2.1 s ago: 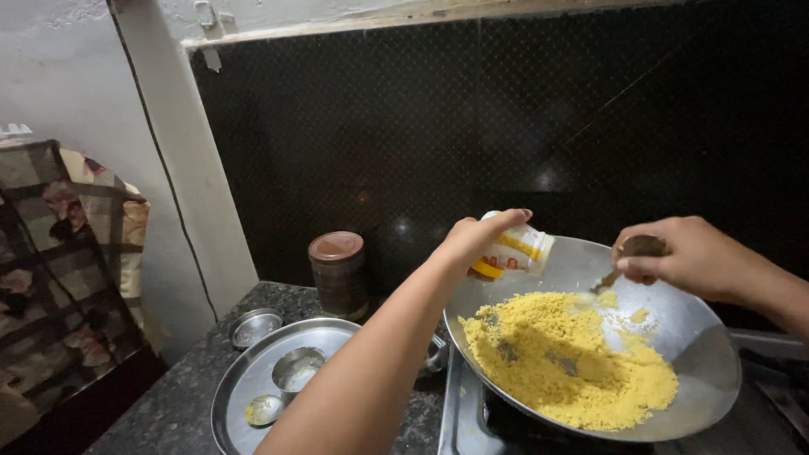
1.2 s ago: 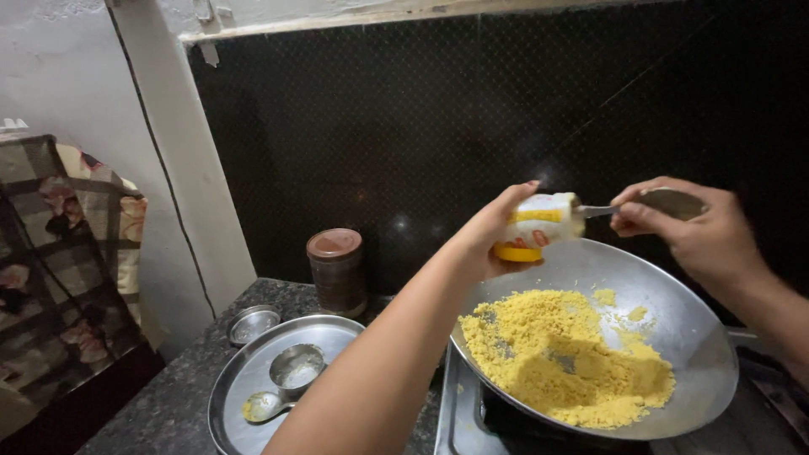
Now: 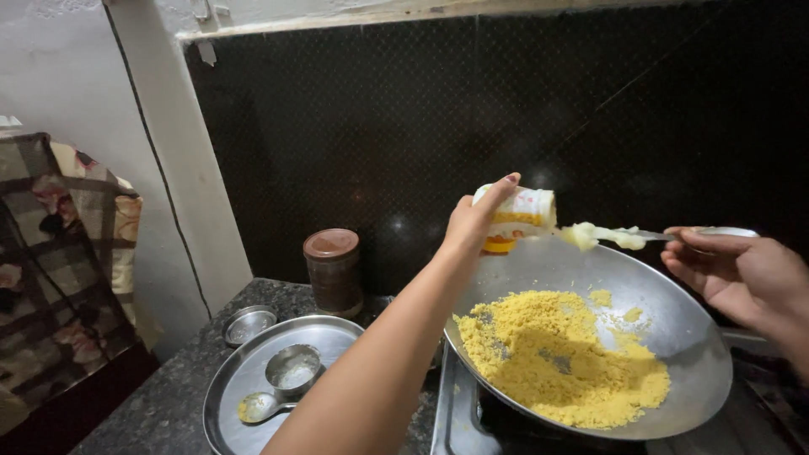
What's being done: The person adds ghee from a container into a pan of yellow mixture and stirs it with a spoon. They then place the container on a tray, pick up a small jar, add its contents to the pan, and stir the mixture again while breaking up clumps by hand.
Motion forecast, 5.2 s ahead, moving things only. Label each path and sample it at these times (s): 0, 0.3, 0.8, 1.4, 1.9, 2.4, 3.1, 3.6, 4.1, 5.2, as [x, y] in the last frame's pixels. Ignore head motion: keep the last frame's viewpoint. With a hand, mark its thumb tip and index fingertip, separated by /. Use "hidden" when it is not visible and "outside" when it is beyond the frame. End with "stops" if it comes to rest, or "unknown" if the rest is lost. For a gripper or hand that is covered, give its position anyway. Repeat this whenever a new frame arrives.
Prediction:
small white ghee jar: [521, 211] [526, 220] [531, 221] [548, 224] [590, 236] [579, 240] [573, 240] [550, 236] [546, 236] [520, 219]
yellow jar lid: [498, 245] [502, 254] [505, 255] [517, 260] [555, 270] [548, 273] [539, 272] [525, 269] [528, 271] [504, 254]
steel spoon with ghee-smeared handle: [664, 236] [662, 253] [645, 272] [634, 265] [650, 236] [649, 246] [648, 287] [710, 207] [686, 220] [712, 239]
left hand: [514, 181]/[513, 202] [521, 191]/[499, 211] [526, 190]/[504, 214] [545, 190]/[523, 218] [589, 200]/[569, 237] [577, 205]/[529, 235] [572, 206]/[550, 238] [542, 200]/[535, 234] [529, 203]/[545, 238] [514, 189]/[486, 214]
right hand: [699, 230]/[672, 237] [671, 239]/[662, 250] [644, 263]/[645, 273] [633, 249]/[636, 266] [650, 230]/[651, 249] [660, 229]/[658, 237] [664, 294]/[649, 285] [733, 189]/[717, 205] [715, 207]/[687, 217] [737, 228]/[713, 237]

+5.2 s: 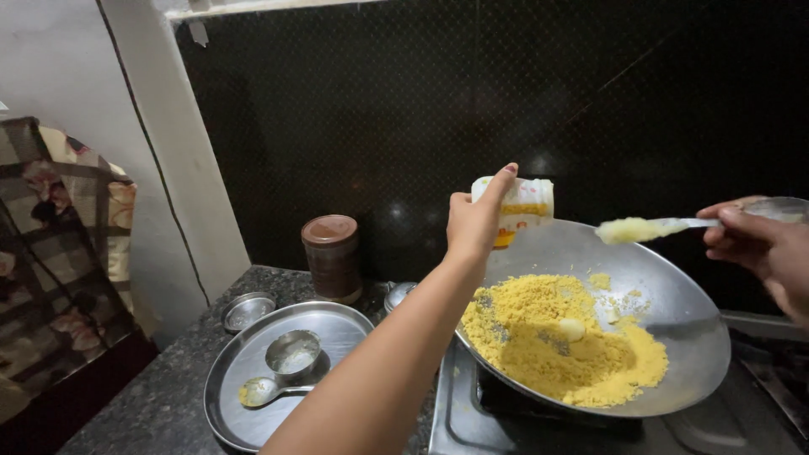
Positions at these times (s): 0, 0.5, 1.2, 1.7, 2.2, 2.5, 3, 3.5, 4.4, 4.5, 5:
small white ghee jar: [518, 203] [527, 212] [536, 220] [566, 225] [548, 222] [531, 223] [546, 228] [524, 231] [431, 261] [420, 275] [398, 312]
yellow jar lid: [502, 239] [509, 249] [521, 258] [546, 263] [534, 259] [517, 260] [526, 265] [509, 268] [426, 298] [417, 312] [396, 346]
steel spoon with ghee-smeared handle: [708, 222] [663, 276] [694, 196] [667, 201] [669, 219] [696, 191] [657, 214] [691, 199] [540, 229] [514, 248] [459, 288]
left hand: [513, 173]/[484, 199] [520, 181]/[520, 212] [510, 190]/[534, 215] [541, 190]/[568, 230] [523, 193]/[552, 224] [502, 198]/[535, 235] [524, 196]/[546, 239] [497, 202]/[525, 243] [399, 236]/[442, 262] [389, 251]/[432, 275] [368, 288]/[410, 313]
right hand: [733, 212]/[709, 221] [668, 278]/[663, 274] [718, 187]/[703, 197] [677, 190]/[656, 204] [672, 215]/[654, 225] [722, 172]/[701, 190] [667, 205]/[647, 216] [711, 181]/[692, 194] [563, 223]/[560, 215] [540, 238]/[534, 240] [485, 285]/[486, 276]

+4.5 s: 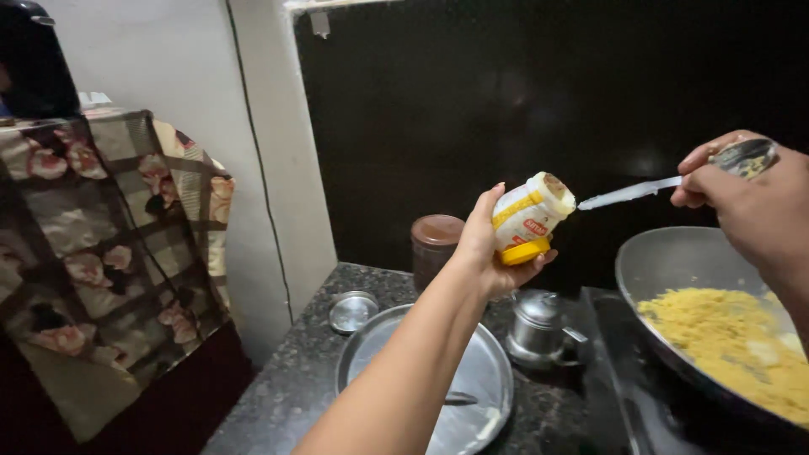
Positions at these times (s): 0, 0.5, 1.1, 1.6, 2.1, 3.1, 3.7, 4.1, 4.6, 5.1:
small white ghee jar: [531, 212] [500, 251] [476, 281] [481, 297] [485, 301] [490, 304] [484, 316] [482, 316] [487, 312] [496, 303]
yellow jar lid: [525, 252] [495, 286] [477, 315] [487, 328] [497, 327] [516, 286] [505, 303] [502, 307] [512, 295] hidden
steel spoon with ghee-smeared handle: [680, 181] [606, 224] [511, 292] [537, 296] [529, 329] [503, 335] stops
left hand: [499, 184]/[542, 213] [468, 225]/[511, 253] [446, 264]/[493, 288] [452, 276]/[490, 290] [456, 279]/[497, 292] [468, 275]/[500, 299] [475, 282]/[496, 317] [476, 284]/[488, 324] [474, 278]/[490, 304] [477, 270]/[489, 288]
right hand: [697, 172]/[688, 174] [626, 223]/[628, 214] [531, 294]/[523, 298] [547, 313]/[541, 307] [542, 322]/[542, 315] [505, 311]/[513, 279] [515, 331]/[482, 293] [513, 337]/[481, 302] [492, 294]/[514, 288] [512, 269]/[516, 297]

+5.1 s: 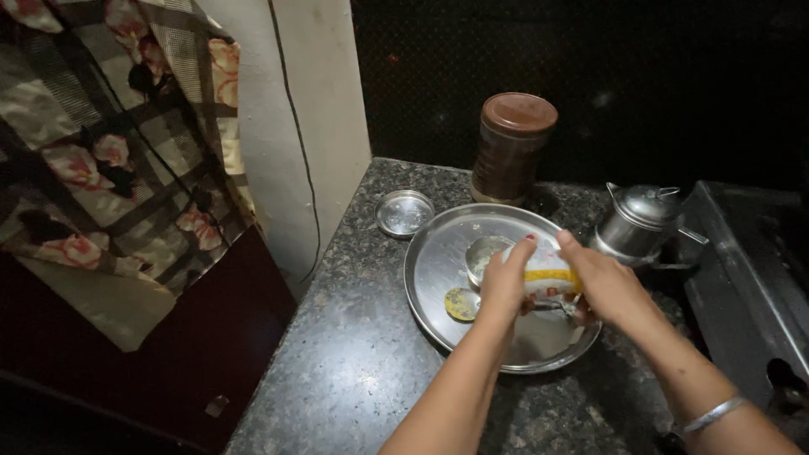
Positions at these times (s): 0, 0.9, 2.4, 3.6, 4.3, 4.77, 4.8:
small white ghee jar: [546, 273] [543, 262] [565, 276] hidden [621, 290] stops
yellow jar lid: hidden hidden [571, 255] [636, 274] stops
left hand: [529, 238]/[536, 256] [534, 243]/[521, 243] [516, 262]/[517, 261] [509, 309]/[509, 305] [505, 304]/[501, 294] stops
right hand: [567, 237]/[563, 266] [568, 228]/[563, 258] [549, 271]/[574, 239] [565, 289]/[561, 248] [516, 310]/[511, 277] [512, 303]/[514, 272] [511, 302]/[513, 273]

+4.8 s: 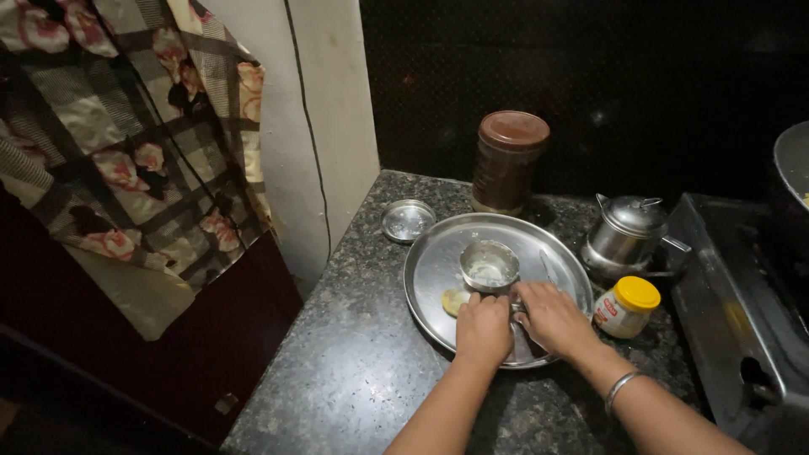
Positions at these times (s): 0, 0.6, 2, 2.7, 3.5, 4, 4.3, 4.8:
steel spoon with yellow-coated bowl: [456, 302] [472, 270] outside outside outside outside outside outside
left hand: [506, 319]/[505, 309] [529, 281]/[523, 281] outside/[801, 102] outside outside outside outside outside
right hand: [516, 319]/[518, 290] [533, 267]/[545, 292] outside outside outside outside/[808, 240] outside outside

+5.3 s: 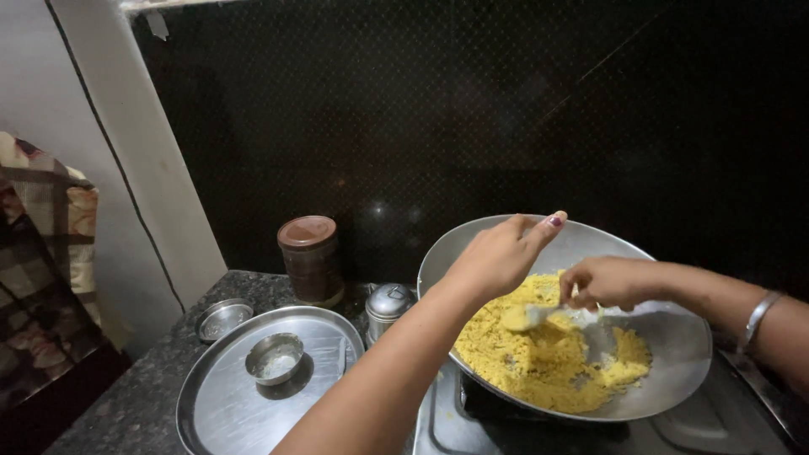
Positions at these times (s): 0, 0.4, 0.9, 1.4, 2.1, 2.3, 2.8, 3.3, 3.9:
steel spoon with yellow-coated bowl: [527, 317] [580, 280] [527, 356] [518, 322] [610, 300] [583, 364] [532, 325] [553, 269] [624, 348]
left hand: [561, 219]/[539, 227] [560, 214]/[536, 227] [536, 190]/[522, 213] [550, 200]/[528, 223] [556, 206]/[534, 229] [554, 208]/[529, 230] [549, 209]/[527, 230] [534, 201]/[513, 224] [527, 203]/[509, 226]
right hand: [578, 306]/[569, 305] [619, 270]/[612, 261] [567, 319]/[543, 325] [562, 301]/[548, 298] [657, 287]/[633, 274] [624, 340]/[605, 337] [580, 316]/[572, 314] [596, 272]/[587, 263] [670, 308]/[662, 312]

